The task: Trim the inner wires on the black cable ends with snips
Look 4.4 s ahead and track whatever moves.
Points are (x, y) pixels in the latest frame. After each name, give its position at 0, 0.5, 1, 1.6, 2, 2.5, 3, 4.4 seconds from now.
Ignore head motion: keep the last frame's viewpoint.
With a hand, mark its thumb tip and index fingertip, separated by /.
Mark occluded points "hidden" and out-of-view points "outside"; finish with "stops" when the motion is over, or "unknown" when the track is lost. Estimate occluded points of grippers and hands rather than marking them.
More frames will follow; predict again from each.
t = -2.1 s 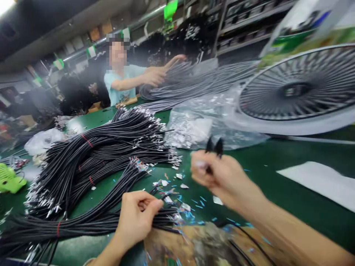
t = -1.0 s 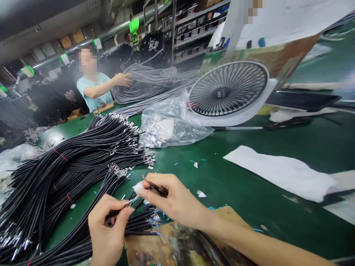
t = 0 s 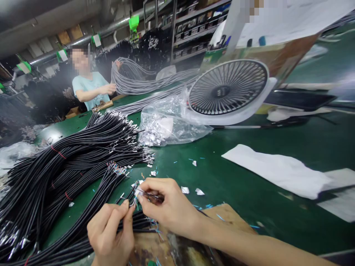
black thread snips: (154, 197) (156, 195) (156, 191) (156, 193) (153, 195) (154, 185) (157, 194) (158, 189)
right hand: (141, 194)/(145, 206) (140, 193)/(145, 207) (142, 195)/(155, 204) (140, 193)/(155, 206) (140, 195)/(154, 205) (137, 193)/(151, 200) (138, 193)/(155, 206) (138, 190)/(147, 200)

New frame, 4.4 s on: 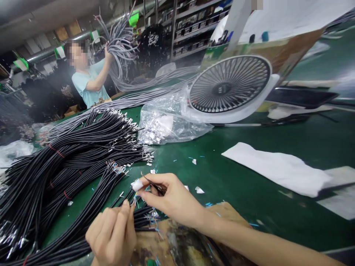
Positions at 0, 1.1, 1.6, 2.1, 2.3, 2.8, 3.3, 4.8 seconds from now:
black thread snips: (158, 188) (160, 193) (162, 198) (155, 186) (155, 188) (157, 189) (157, 193) (145, 189)
black cable with stripped end: (130, 204) (127, 208) (128, 208) (128, 208) (128, 208) (120, 208) (123, 209) (121, 197)
left hand: (128, 206)/(131, 206) (126, 206)/(130, 208) (128, 206)/(131, 210) (128, 207)/(132, 209) (127, 207)/(132, 210) (121, 206)/(123, 207) (123, 207)/(127, 210) (115, 191)/(118, 181)
right hand: (138, 189)/(147, 199) (137, 194)/(132, 193) (140, 197)/(135, 203) (136, 192)/(147, 202) (137, 194)/(152, 203) (135, 196)/(152, 206) (133, 199)/(151, 208) (149, 189)/(136, 189)

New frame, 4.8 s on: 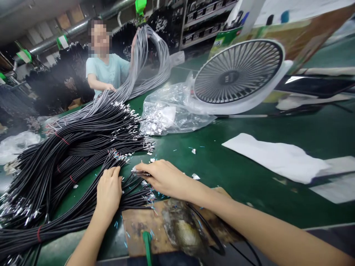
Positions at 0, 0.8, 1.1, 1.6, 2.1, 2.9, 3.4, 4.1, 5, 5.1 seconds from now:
black thread snips: (144, 174) (147, 173) (147, 173) (148, 173) (146, 179) (147, 180) (151, 175) (151, 179) (145, 187) (144, 194)
black cable with stripped end: hidden (119, 177) (119, 179) (122, 185) (117, 182) (120, 182) (121, 182) (123, 183) (128, 188) (130, 190)
left hand: (117, 176)/(119, 168) (124, 174)/(124, 170) (123, 177)/(126, 170) (130, 185)/(133, 182) (121, 180)/(123, 186) (121, 181)/(124, 187) (122, 182)/(127, 186) (123, 183)/(128, 187) (126, 187)/(132, 189) (129, 190)/(135, 195)
right hand: (147, 174)/(136, 174) (129, 175)/(152, 183) (131, 173)/(144, 184) (133, 171)/(144, 183) (133, 177)/(126, 178) (131, 176)/(130, 186) (144, 171)/(139, 177) (146, 175)/(139, 179) (144, 181)/(141, 184) (147, 188)/(144, 193)

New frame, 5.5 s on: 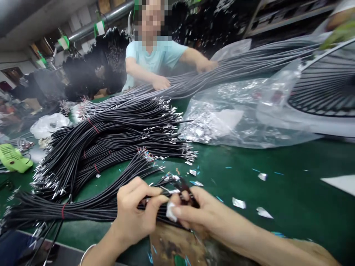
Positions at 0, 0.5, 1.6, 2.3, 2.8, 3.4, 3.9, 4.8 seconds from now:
black thread snips: (187, 196) (198, 219) (200, 182) (207, 202) (211, 193) (210, 177) (212, 176) (197, 204)
black cable with stripped end: (158, 194) (161, 191) (159, 195) (162, 192) (158, 187) (156, 200) (159, 202) (165, 200)
left hand: (161, 194)/(165, 201) (163, 190)/(165, 203) (160, 193)/(166, 201) (162, 191)/(168, 197) (161, 189)/(164, 189) (171, 198)/(169, 206) (176, 202)/(175, 187) (176, 197)/(181, 205)
right hand: (166, 208)/(177, 215) (202, 197)/(185, 202) (199, 176)/(184, 173) (189, 193)/(187, 195) (183, 186)/(176, 191) (184, 179)/(181, 192) (185, 179)/(169, 181) (190, 195)/(187, 203)

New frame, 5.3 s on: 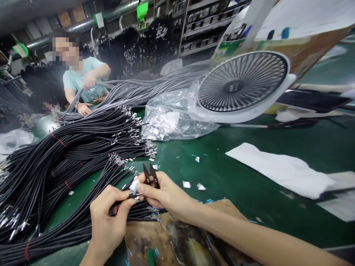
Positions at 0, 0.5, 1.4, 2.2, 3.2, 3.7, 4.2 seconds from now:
black thread snips: (151, 178) (155, 182) (158, 194) (157, 195) (158, 188) (146, 179) hidden
left hand: (131, 197)/(135, 201) (127, 201)/(133, 206) (122, 199)/(127, 200) (121, 197)/(126, 198) (127, 194)/(131, 208) (131, 194)/(135, 205) (126, 194)/(130, 206)
right hand: (136, 185)/(147, 194) (137, 181)/(149, 198) (136, 188)/(135, 203) (137, 188)/(137, 205) (139, 184)/(136, 190) (133, 187)/(146, 194) unknown

